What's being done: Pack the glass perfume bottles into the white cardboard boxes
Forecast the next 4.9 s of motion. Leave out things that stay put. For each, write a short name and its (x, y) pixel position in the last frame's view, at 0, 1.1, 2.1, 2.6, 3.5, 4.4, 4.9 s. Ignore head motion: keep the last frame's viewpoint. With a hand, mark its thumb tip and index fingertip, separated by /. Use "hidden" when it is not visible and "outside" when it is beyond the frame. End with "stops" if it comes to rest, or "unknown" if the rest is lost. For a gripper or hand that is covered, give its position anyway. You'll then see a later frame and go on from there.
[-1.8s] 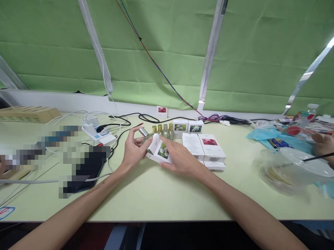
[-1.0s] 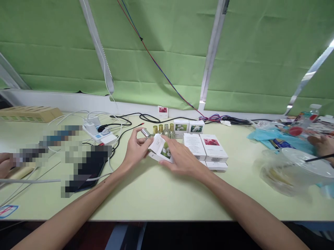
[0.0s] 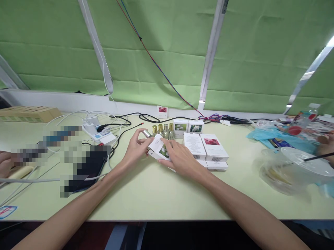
left hand: (156, 138)/(149, 131) (157, 137)/(150, 135) (154, 135)/(148, 138) (154, 136)/(148, 139) (155, 136)/(148, 141) stops

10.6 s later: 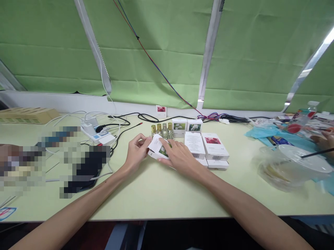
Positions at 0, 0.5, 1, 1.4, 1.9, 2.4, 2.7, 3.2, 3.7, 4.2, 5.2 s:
left hand: (154, 137)/(146, 145) (156, 138)/(148, 145) (156, 138)/(148, 146) (156, 138)/(148, 146) (156, 138)/(150, 146) (156, 138)/(153, 145) stops

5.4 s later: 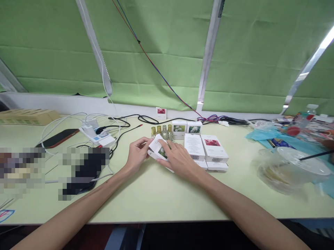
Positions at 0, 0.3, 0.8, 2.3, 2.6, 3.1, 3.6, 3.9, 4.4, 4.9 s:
left hand: (156, 140)/(154, 145) (155, 141)/(154, 145) (157, 144)/(156, 144) (151, 151)/(157, 146) (159, 147)/(159, 147) (161, 147)/(160, 147) (154, 151)/(158, 149) (160, 150)/(159, 152) (159, 151)/(158, 153) (155, 143)/(157, 143)
right hand: (158, 160)/(159, 142) (158, 158)/(160, 140) (159, 156)/(162, 138) (159, 159)/(159, 140) (160, 157)/(161, 139) (160, 157)/(161, 139) (159, 159)/(159, 141) (159, 157)/(160, 140) (158, 160)/(158, 141) (157, 158)/(164, 131)

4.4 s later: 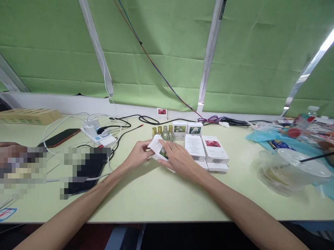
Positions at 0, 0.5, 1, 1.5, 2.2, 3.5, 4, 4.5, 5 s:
left hand: (160, 151)/(159, 153) (156, 144)/(158, 143) (155, 148)/(160, 141) (157, 143)/(156, 135) (159, 143)/(157, 135) (161, 147)/(162, 144) (161, 148)/(161, 145) (161, 148)/(162, 146) (161, 148)/(161, 143)
right hand: (159, 160)/(158, 142) (158, 158)/(165, 131) (159, 151)/(167, 130) (162, 149)/(167, 131) (162, 149)/(167, 132) (171, 144)/(171, 134) (171, 143)/(175, 133) (172, 143)/(172, 140) (172, 143)/(169, 141)

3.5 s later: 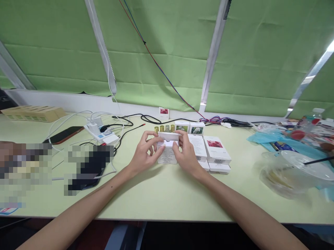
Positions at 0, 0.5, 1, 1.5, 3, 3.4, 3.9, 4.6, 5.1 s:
left hand: (164, 146)/(165, 143) (164, 147)/(164, 144) (164, 146)/(165, 145) (164, 147)/(164, 141) (162, 143)/(162, 138) (161, 139)/(161, 139) (160, 138)/(157, 136) (160, 137)/(162, 143) (160, 137)/(161, 143)
right hand: (174, 143)/(174, 133) (174, 142)/(178, 132) (175, 142)/(175, 139) (175, 142)/(172, 140) (174, 143)/(173, 147) (174, 143)/(173, 146) (174, 143)/(173, 147) (176, 138)/(171, 146) (174, 140)/(172, 150)

